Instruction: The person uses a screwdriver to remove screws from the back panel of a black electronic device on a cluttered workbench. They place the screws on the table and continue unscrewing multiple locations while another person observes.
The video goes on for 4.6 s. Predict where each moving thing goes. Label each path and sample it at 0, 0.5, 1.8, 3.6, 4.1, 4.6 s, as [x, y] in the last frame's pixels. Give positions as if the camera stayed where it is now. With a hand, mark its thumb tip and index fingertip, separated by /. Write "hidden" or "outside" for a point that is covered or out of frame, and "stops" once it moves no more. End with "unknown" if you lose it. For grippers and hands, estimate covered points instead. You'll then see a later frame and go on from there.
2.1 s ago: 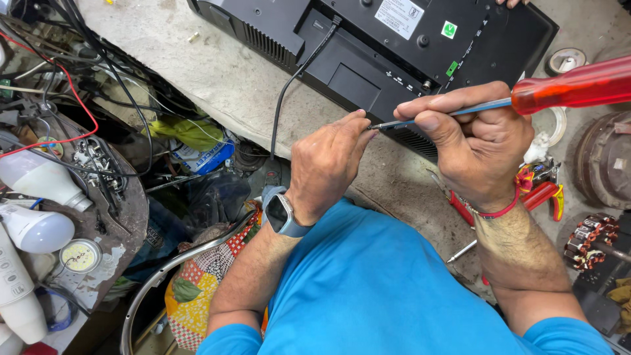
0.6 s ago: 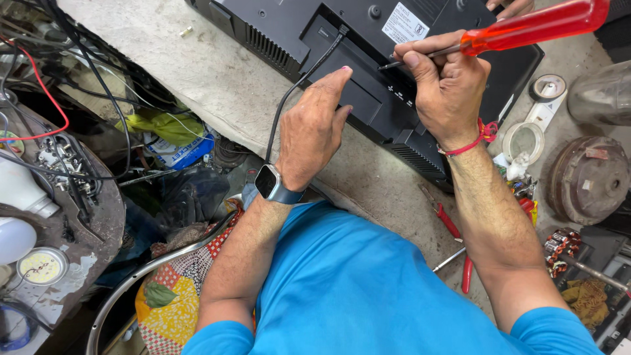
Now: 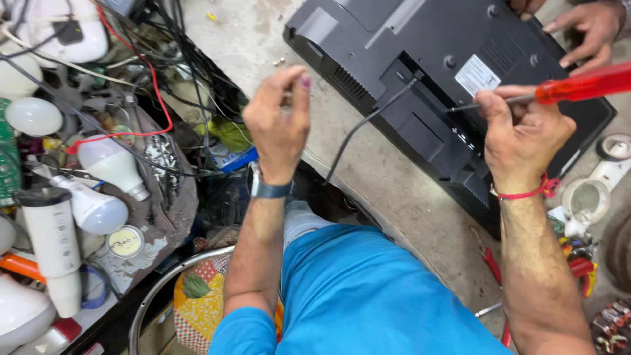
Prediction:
large red-handled screwdriver: [554, 92] [549, 106] [507, 167] [431, 98] [423, 116] [423, 99]
left hand: [304, 79]/[299, 69] [282, 17]/[278, 14] [371, 172]/[380, 165] [268, 6]/[264, 4] unknown
right hand: [488, 87]/[491, 92] [487, 101]/[491, 94] [433, 167]/[444, 162] [382, 103]/[384, 101] [375, 117]/[378, 105] [384, 118]/[469, 57]

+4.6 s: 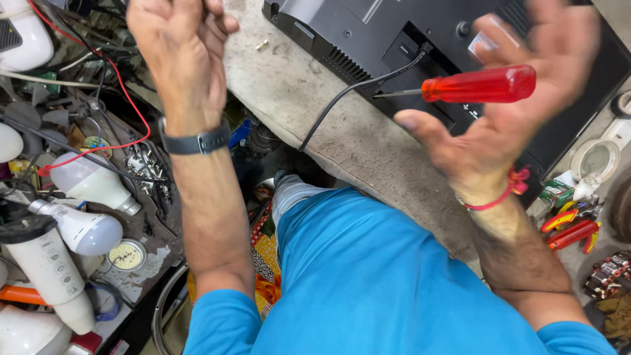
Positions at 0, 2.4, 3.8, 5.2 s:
large red-handled screwdriver: [454, 89] [504, 148] [581, 238] [590, 235]
left hand: [194, 7]/[196, 5] [360, 171]/[374, 177] [389, 169]/[397, 185] [389, 171]/[409, 174]
right hand: [403, 111]/[522, 33] [515, 149]/[502, 142] [602, 259]/[600, 225] [586, 244]/outside

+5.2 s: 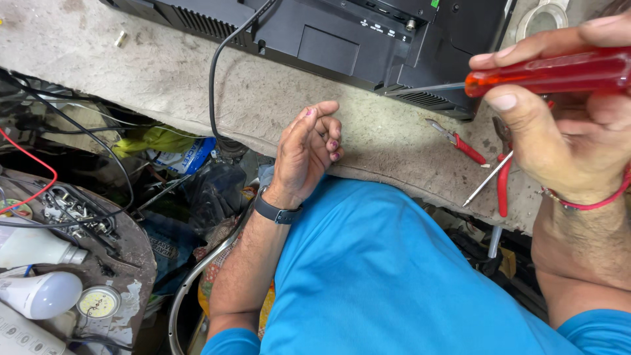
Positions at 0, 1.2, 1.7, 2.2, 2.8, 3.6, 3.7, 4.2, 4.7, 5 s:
large red-handled screwdriver: [503, 81] [466, 79] [458, 85] [459, 88] [456, 78] [475, 50] [508, 41] [482, 53] [498, 53] [493, 44]
left hand: [309, 109]/[335, 106] [319, 115]/[337, 105] [330, 115]/[344, 97] [346, 118]/[347, 90] [347, 123]/[350, 90] [325, 126]/[339, 128] [330, 131]/[338, 127] [349, 136]/[349, 135] [357, 138]/[358, 125] [356, 136]/[356, 123]
right hand: [504, 93]/[569, 43] [455, 97]/[509, 56] [449, 98]/[505, 58] [448, 99]/[505, 57] [440, 84]/[518, 27] [474, 63]/[508, 30] [485, 61]/[514, 28] [477, 71]/[496, 44] [468, 72]/[507, 26] [472, 67]/[514, 19]

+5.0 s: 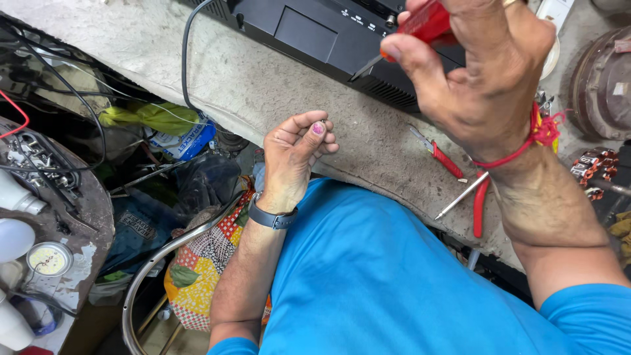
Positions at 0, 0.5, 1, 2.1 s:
large red-handled screwdriver: [419, 28] [402, 50] [412, 53] [573, 172]
left hand: [319, 126]/[323, 115] [305, 118]/[317, 115] [315, 122]/[323, 111] [392, 127]/[405, 123]
right hand: [406, 53]/outside [375, 72]/[427, 5] [401, 62]/outside [582, 177]/[627, 163]

